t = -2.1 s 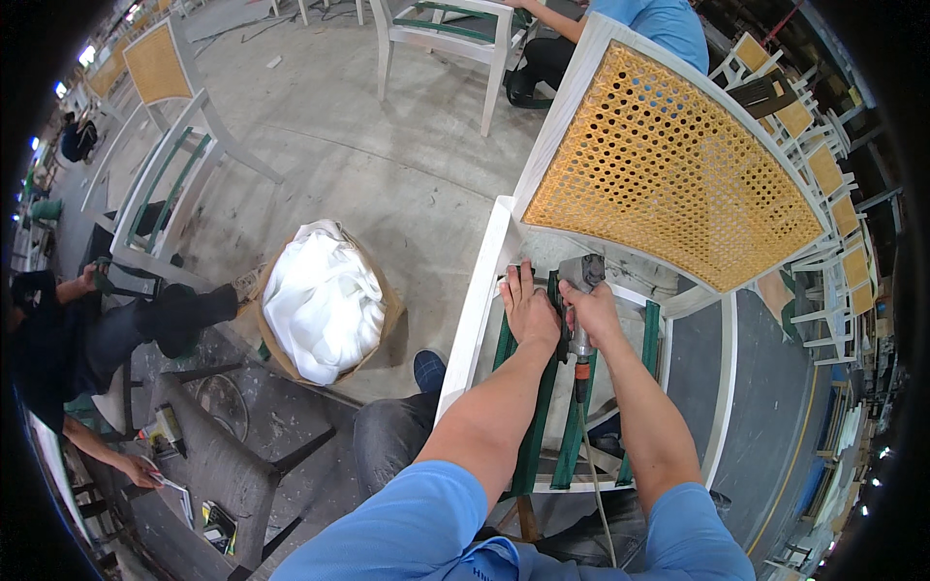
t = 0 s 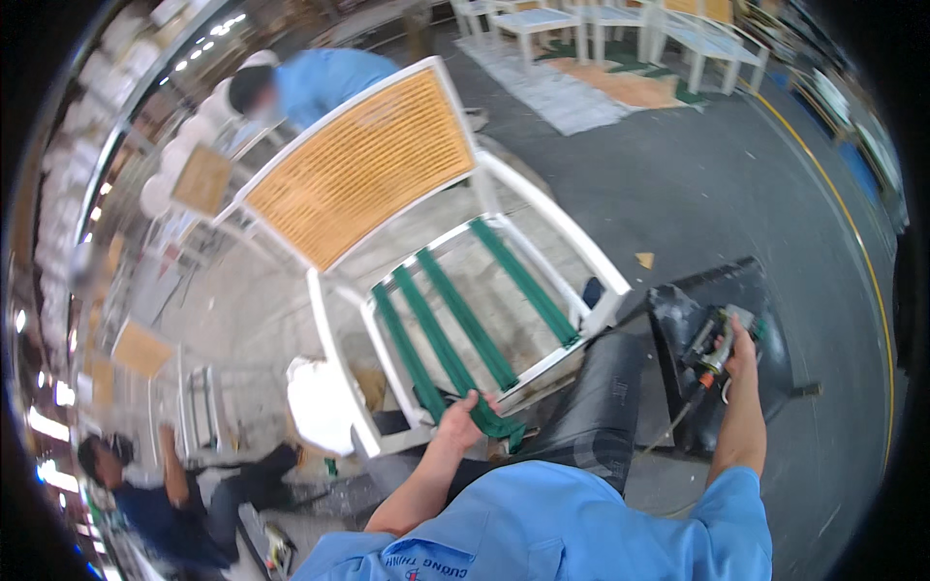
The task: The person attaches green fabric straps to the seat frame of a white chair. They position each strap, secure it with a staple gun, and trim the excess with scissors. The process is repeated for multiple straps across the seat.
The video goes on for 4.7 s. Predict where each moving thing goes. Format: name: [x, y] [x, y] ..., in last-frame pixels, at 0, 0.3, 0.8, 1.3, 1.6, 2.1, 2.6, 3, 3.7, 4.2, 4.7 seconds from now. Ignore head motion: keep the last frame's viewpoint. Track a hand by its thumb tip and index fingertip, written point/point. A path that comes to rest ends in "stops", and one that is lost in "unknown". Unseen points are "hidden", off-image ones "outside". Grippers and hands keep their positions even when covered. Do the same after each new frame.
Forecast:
green fabric strap: [450, 363] [458, 371] [459, 367] [464, 362] [470, 371] [469, 366] [449, 338] [450, 337] [452, 343] [472, 367] [475, 387]
left hand: [473, 387]/[485, 392] [483, 402]/[497, 403] [479, 390]/[487, 388] [483, 383]/[494, 383] [509, 426]/[512, 433] [492, 433]/[484, 430] [480, 386]/[467, 349] [481, 388]/[471, 353] [480, 392]/[469, 359] [475, 393]/[488, 399] [479, 385]/[482, 389]
right hand: [734, 312]/[725, 318] [732, 335]/[736, 333] [648, 378]/[655, 362] [539, 413]/[541, 404] [482, 397]/[489, 395] [485, 402]/[490, 399] [485, 404]/[493, 402] [490, 384]/[494, 389] [491, 348]/[467, 360] [502, 356]/[481, 366] [505, 361]/[484, 370]

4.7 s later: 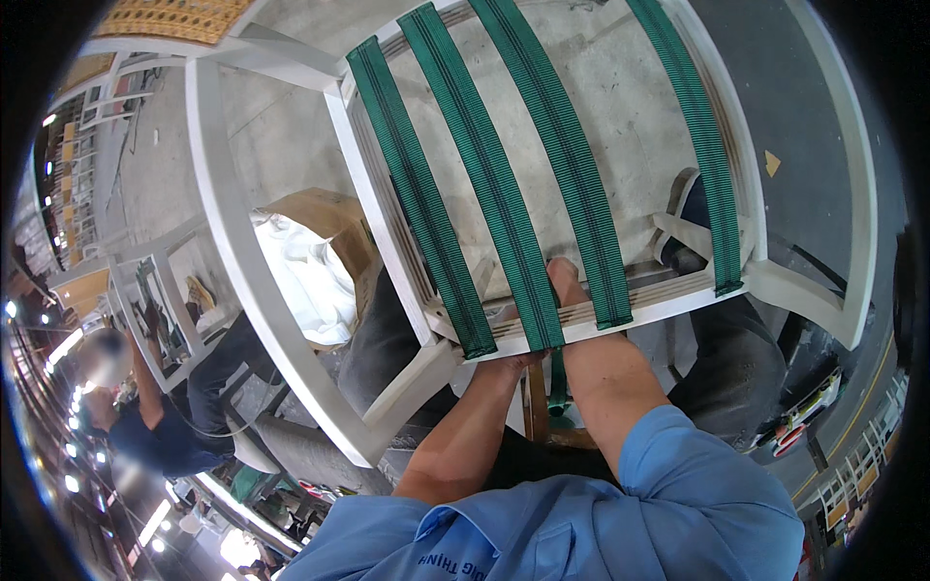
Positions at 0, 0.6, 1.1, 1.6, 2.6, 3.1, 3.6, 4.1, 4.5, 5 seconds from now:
pneumatic staple gun: [817, 398] [817, 398] [817, 398] [817, 398] [810, 481] [592, 394] [581, 395] [571, 411] [641, 453] [601, 426]
green fabric strap: [527, 276] [514, 306] [516, 290] [521, 254] [555, 246] [573, 249] [575, 248] [579, 240] [562, 241] [532, 304]
left hand: [539, 289]/[544, 297] [524, 296]/[531, 302] [538, 286]/[547, 289] [524, 271]/[538, 273] [549, 254]/[549, 256] [564, 259]/[572, 252] [564, 247]/[567, 266] [568, 246]/[580, 262] [576, 340]/[565, 304] [538, 326]/[536, 332]
right hand: [574, 232]/[540, 239] [566, 223]/[536, 227] [571, 225]/[543, 231] [633, 342]/[622, 350] [817, 455]/[813, 453] [573, 384]/[590, 378] [566, 383]/[586, 379] [563, 390]/[576, 387] [633, 421]/[640, 412] [590, 394]/[603, 384]

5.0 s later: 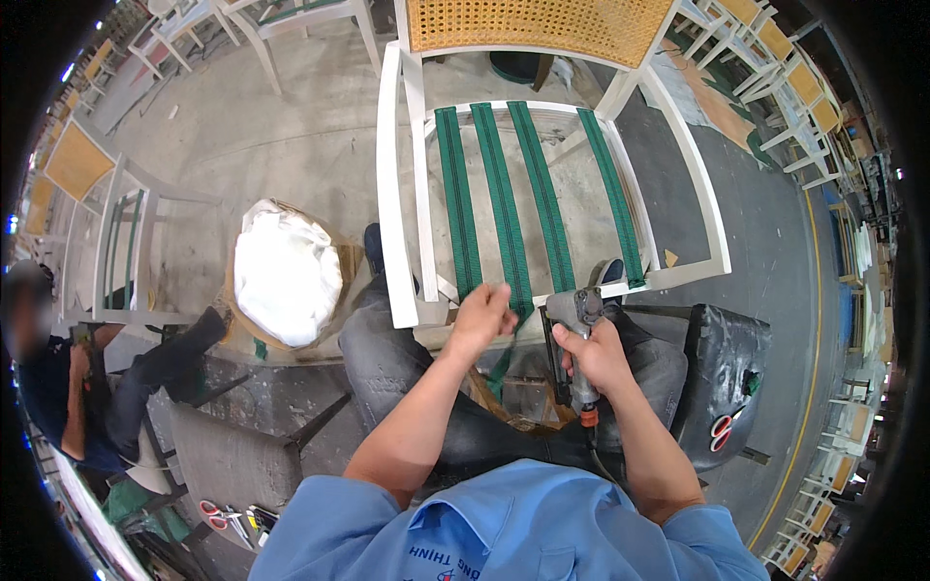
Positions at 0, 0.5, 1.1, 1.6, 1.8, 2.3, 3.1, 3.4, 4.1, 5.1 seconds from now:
pneumatic staple gun: [573, 331] [587, 326] [561, 322] [548, 326] [542, 327] [744, 374] [731, 388] [751, 400] stops
left hand: [511, 300]/[506, 311] [533, 344]/[537, 338] [504, 264]/[514, 273] [508, 264]/[516, 273] [507, 261]/[516, 269] [485, 272]/[487, 275] [515, 468]/[511, 462] [534, 463]/[537, 449] [552, 460]/[549, 444] [536, 465]/[532, 449]
right hand: [556, 328]/[561, 332] [571, 323]/[574, 327] [541, 323]/[551, 331] [529, 329]/[538, 330] [524, 327]/[533, 327] [734, 356]/[722, 360] [743, 376]/[745, 373] [634, 415]/[629, 407] [564, 425]/[559, 414] [554, 430]/[543, 417]

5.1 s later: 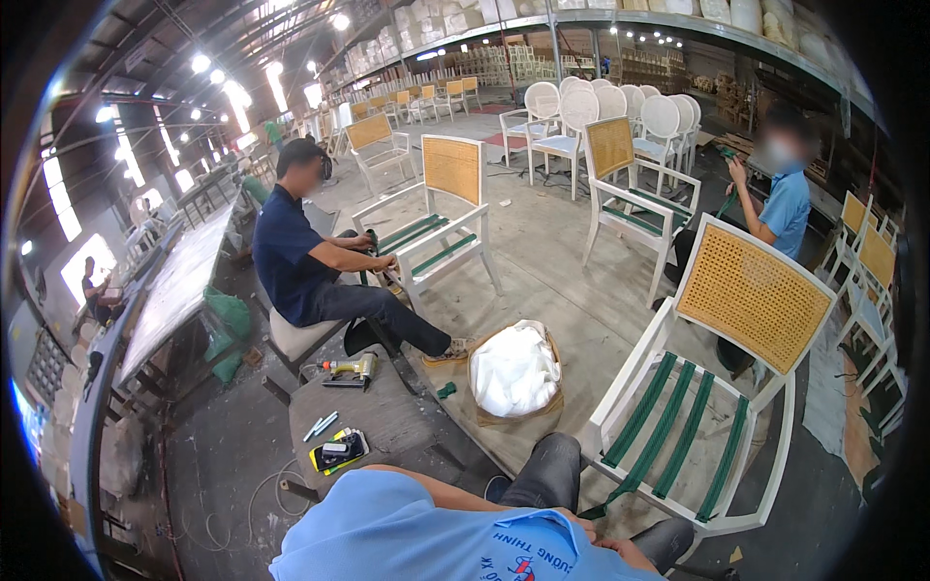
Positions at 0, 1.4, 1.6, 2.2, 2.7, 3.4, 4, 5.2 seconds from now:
black waist bag: hidden outside outside outside outside outside [680, 523] [565, 371]
left hand: [571, 554]/[577, 546] [501, 475]/[500, 472] [498, 479]/[499, 474] [604, 580]/[645, 569] [648, 537]/[648, 549] [640, 541]/[635, 551] [694, 508]/[710, 513] [483, 341]/[514, 321]

